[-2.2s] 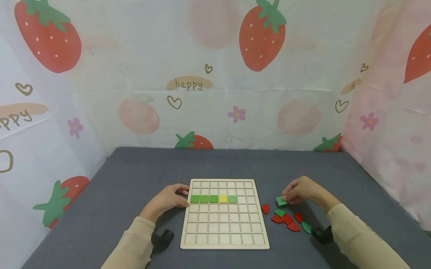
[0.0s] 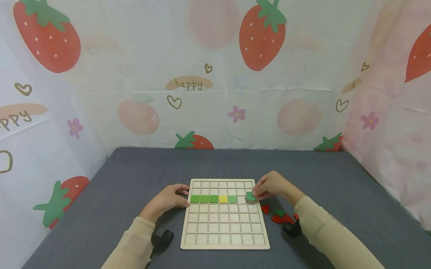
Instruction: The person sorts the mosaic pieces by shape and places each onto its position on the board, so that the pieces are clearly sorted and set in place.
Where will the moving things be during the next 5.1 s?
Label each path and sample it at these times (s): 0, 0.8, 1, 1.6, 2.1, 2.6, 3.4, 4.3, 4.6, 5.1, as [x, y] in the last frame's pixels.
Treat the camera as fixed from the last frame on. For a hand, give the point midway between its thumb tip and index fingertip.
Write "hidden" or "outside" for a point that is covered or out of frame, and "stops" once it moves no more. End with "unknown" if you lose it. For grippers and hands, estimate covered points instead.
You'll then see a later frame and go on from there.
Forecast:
green square tile: [251, 197] [244, 198] stops
right hand: [247, 189] [241, 190] [240, 190] [239, 191] [239, 192] [243, 190] [263, 194] [274, 202] [277, 206] [279, 210]

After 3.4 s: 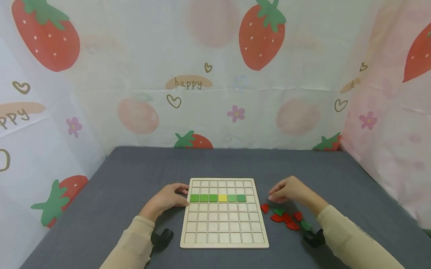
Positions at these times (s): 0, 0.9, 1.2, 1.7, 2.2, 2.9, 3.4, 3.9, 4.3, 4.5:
red square tile: [286, 218] [286, 218] [286, 218] [287, 219] [287, 218] [286, 216] [288, 215] [281, 207] [271, 204] [267, 202]
right hand: [263, 193] [273, 201] [276, 206] [278, 209] [278, 210] [279, 211] [281, 208] [274, 200] [265, 196] [261, 194]

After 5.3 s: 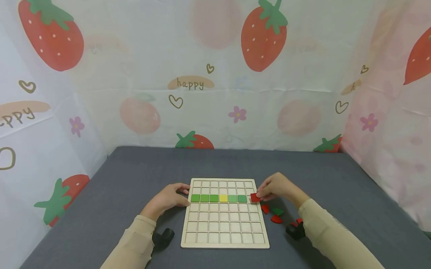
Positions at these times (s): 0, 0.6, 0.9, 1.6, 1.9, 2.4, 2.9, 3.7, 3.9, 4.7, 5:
red quarter-circle tile: [265, 208] [265, 208] [265, 208] [265, 208] [265, 208] [265, 208] [266, 213] [269, 214] [268, 212] [258, 205] [246, 201]
right hand: [251, 190] [248, 191] [248, 191] [247, 192] [250, 191] [257, 200] [259, 207] [262, 207] [261, 204] [252, 199] [243, 196]

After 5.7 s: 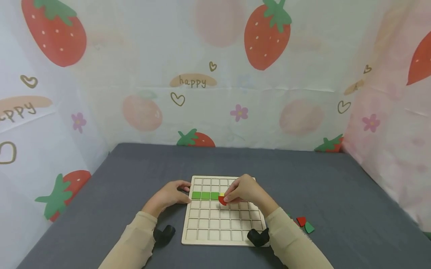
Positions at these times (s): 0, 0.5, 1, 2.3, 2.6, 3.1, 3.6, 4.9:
red quarter-circle tile: [223, 200] [208, 202] [200, 202] [196, 203] stops
right hand: [222, 194] [208, 195] [200, 195] [197, 197] [199, 196] [220, 187] [234, 187] [258, 198]

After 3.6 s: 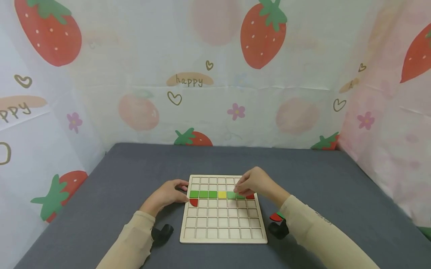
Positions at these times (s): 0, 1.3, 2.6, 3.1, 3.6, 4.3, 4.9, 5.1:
red quarter-circle tile: [275, 217] [275, 217] [275, 218] [274, 217] [274, 217] [273, 214] [261, 205] [257, 204]
right hand: [231, 185] [255, 196] [266, 209] [267, 211] [269, 211] [267, 207] [255, 199] [252, 197]

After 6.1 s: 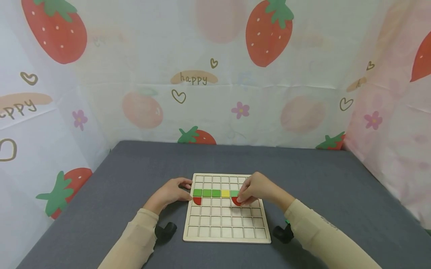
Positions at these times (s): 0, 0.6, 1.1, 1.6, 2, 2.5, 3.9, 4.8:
red quarter-circle tile: [236, 201] [223, 199] [217, 198] [211, 198] [209, 199] stops
right hand: [234, 195] [222, 194] [216, 192] [212, 193] [209, 192] [208, 194] [211, 192] [239, 188]

